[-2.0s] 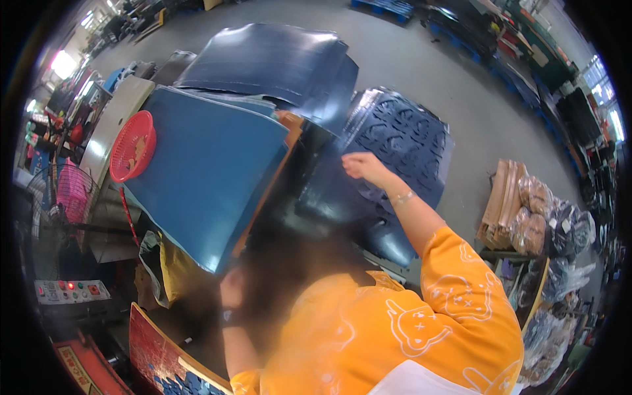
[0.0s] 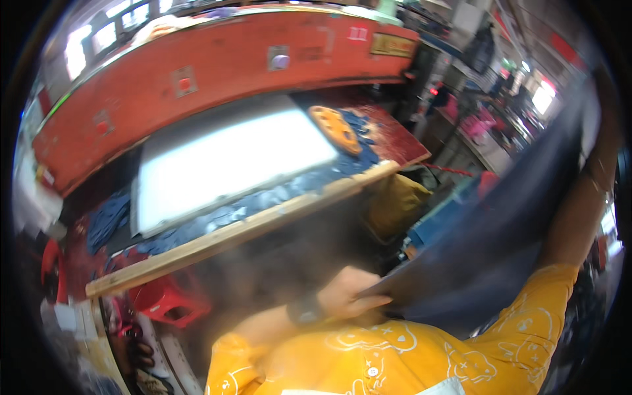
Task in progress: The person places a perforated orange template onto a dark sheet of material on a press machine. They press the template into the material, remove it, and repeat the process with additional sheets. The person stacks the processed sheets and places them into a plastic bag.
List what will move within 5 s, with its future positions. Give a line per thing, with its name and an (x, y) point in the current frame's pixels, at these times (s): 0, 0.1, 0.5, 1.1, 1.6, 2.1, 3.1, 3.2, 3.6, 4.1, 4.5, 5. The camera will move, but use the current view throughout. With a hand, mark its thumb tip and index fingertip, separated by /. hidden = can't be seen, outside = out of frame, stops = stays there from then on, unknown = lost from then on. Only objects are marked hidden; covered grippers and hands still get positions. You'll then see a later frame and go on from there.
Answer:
dark blue material sheet: (499, 232) (420, 166) (223, 207) (226, 179) (244, 142) (236, 143) (199, 162) (201, 164) (211, 156) (211, 156) (202, 149) (205, 133)
perforated orange cutting template: (335, 129) (335, 129) (335, 129) (335, 129) (322, 123) (350, 153) (229, 141) (204, 155) (175, 162) (170, 162) (169, 129) (169, 129)
sliding press table with wooden handle and white board: (252, 225) (252, 225) (252, 225) (252, 225) (252, 225) (252, 225) (252, 225) (252, 225) (252, 225) (252, 225) (176, 232) (187, 172)
left hand: (387, 300)/(379, 297) (313, 332)/(317, 326) (167, 307)/(170, 302) (119, 227)/(117, 230) (251, 147)/(244, 127) (245, 140)/(239, 125) (143, 201)/(141, 189) (150, 205)/(149, 197) (151, 200)/(150, 195) (151, 201)/(150, 196) (148, 193)/(146, 186) (170, 169)/(168, 169)

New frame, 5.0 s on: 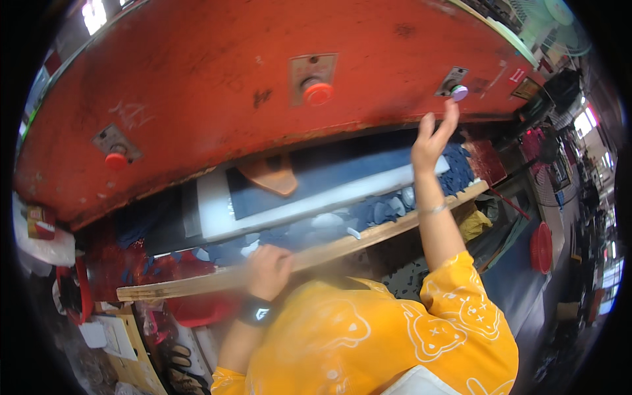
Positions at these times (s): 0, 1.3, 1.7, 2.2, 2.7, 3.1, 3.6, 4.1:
dark blue material sheet: (326, 173) (333, 161) (349, 217) (349, 217) (349, 217) (349, 217) (354, 210) (344, 160)
perforated orange cutting template: (269, 170) (269, 170) (267, 217) (292, 244) (306, 239) (327, 227) (325, 201) (325, 201)
sliding press table with wooden handle and white board: (316, 257) (308, 253) (327, 345) (327, 345) (327, 345) (327, 345) (323, 317) (341, 234)
left hand: (290, 258)/(285, 258) (290, 246)/(283, 252) (255, 264)/(226, 237) (305, 297)/(264, 261) (264, 261)/(261, 258) (259, 269)/(255, 274) (265, 260)/(256, 263) (327, 234)/(323, 233)
right hand: (425, 114)/(449, 98) (365, 244)/(367, 229) (267, 262)/(260, 217) (295, 280)/(286, 227) (314, 270)/(298, 221) (328, 267)/(321, 226) (358, 196)/(369, 160) (457, 69)/(478, 72)

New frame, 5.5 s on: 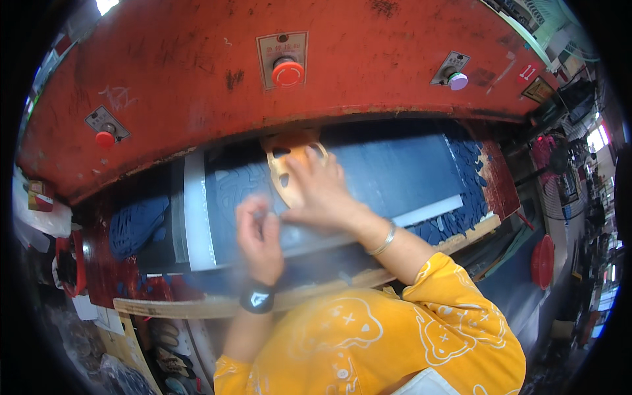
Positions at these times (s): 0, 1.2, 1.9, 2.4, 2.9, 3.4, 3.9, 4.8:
dark blue material sheet: (346, 183) (346, 183) (325, 153) (316, 141) (318, 139) (321, 202) stops
perforated orange cutting template: (298, 168) (358, 184) (349, 125) (349, 125) (349, 125) (354, 173) (392, 191) (414, 182)
sliding press table with wooden handle and white board: (321, 290) (321, 290) (342, 210) (341, 182) (336, 188) (357, 311) stops
left hand: (279, 218)/(273, 209) (322, 255)/(318, 235) (334, 203)/(330, 202) (328, 169)/(319, 173) (332, 175)/(320, 181) (352, 209)/(313, 174) (397, 236)/(383, 221) (369, 251)/(361, 254)
right hand: (292, 214)/(296, 160) (354, 227)/(353, 187) (448, 59)/(477, 56) (383, 183)/(384, 162) (390, 184)/(391, 171) (345, 213)/(354, 165) (408, 214)/(400, 168) (420, 221)/(421, 190)

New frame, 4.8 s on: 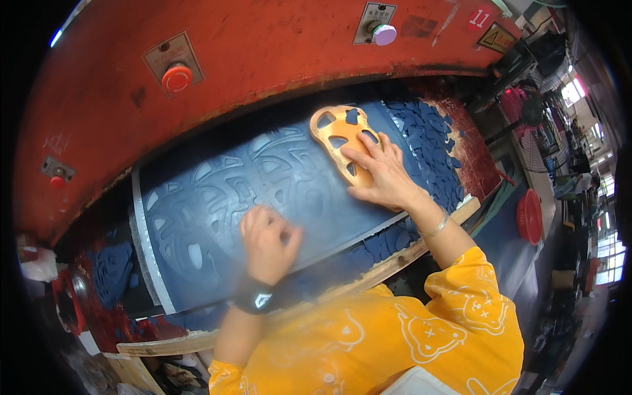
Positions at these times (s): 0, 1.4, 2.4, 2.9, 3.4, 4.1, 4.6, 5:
perforated orange cutting template: (351, 150) hidden (346, 139) (386, 148) (452, 204) (449, 164) stops
sliding press table with wooden handle and white board: (316, 301) (278, 170) (336, 289) stops
bunch of dark blue perforated cutouts: hidden hidden hidden hidden hidden (391, 152) (406, 147) (412, 147)
left hand: (295, 232)/(285, 236) (249, 146)/(240, 151) (351, 175)/(314, 142) (389, 204)/(368, 167) (392, 219)/(392, 181) (398, 144)/(392, 147) (406, 143)/(410, 142) (423, 146)/(424, 145)
right hand: (356, 191)/(351, 155) (333, 133)/(331, 120) (353, 177)/(354, 133) (407, 163)/(394, 133) (493, 202)/(459, 191) (436, 192)/(434, 174) (415, 173)/(422, 156) (420, 170)/(423, 160)

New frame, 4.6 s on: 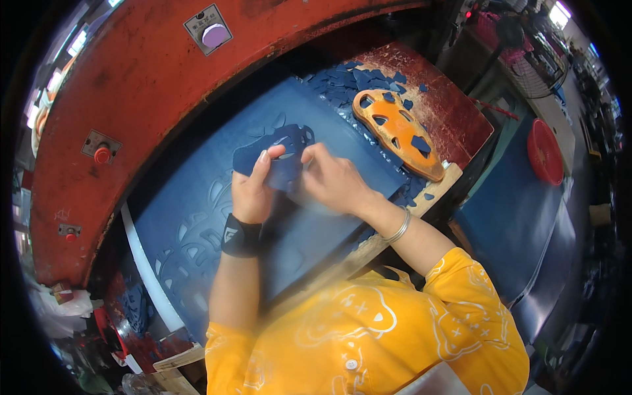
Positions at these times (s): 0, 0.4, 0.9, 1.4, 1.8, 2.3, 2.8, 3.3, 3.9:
bunch of dark blue perforated cutouts: (275, 158) (277, 157) (143, 167) (228, 208) (215, 210) (194, 217) (203, 221) (192, 205) (105, 193)
left hand: (267, 156)/(280, 150) (283, 154)/(293, 148) (164, 181)/(162, 166) (224, 209)/(231, 205) (209, 205)/(226, 203) (189, 219)/(200, 208) (201, 222)/(210, 210) (182, 206)/(197, 190) (76, 216)/(74, 194)
right hand: (301, 179)/(305, 158) (307, 174)/(301, 164) (329, 161)/(323, 155) (315, 178)/(319, 159) (229, 227)/(238, 211) (228, 262)/(226, 232) (229, 244)/(237, 235) (220, 234)/(233, 217) (277, 194)/(290, 205)

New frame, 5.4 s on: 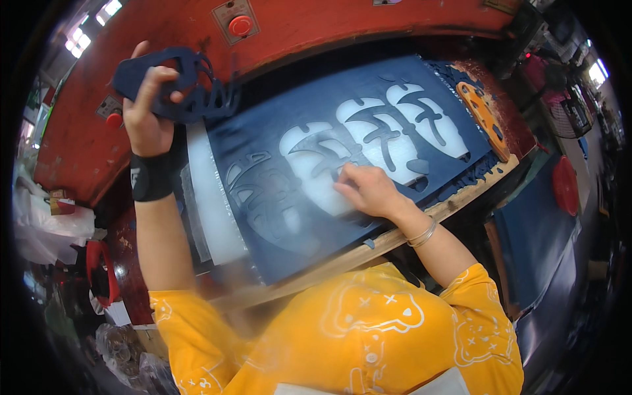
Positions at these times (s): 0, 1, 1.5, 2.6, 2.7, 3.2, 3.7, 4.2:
bunch of dark blue perforated cutouts: (178, 87) (203, 172) (95, 242) outside outside outside outside outside
left hand: (156, 86)/(159, 57) (158, 158)/(168, 142) (58, 226)/(50, 196) outside outside outside outside outside
right hand: (337, 189)/(344, 182) (264, 238)/(264, 230) (228, 285)/(204, 245) outside outside (310, 384)/(294, 375) (333, 360)/(318, 359) (326, 351)/(315, 352)

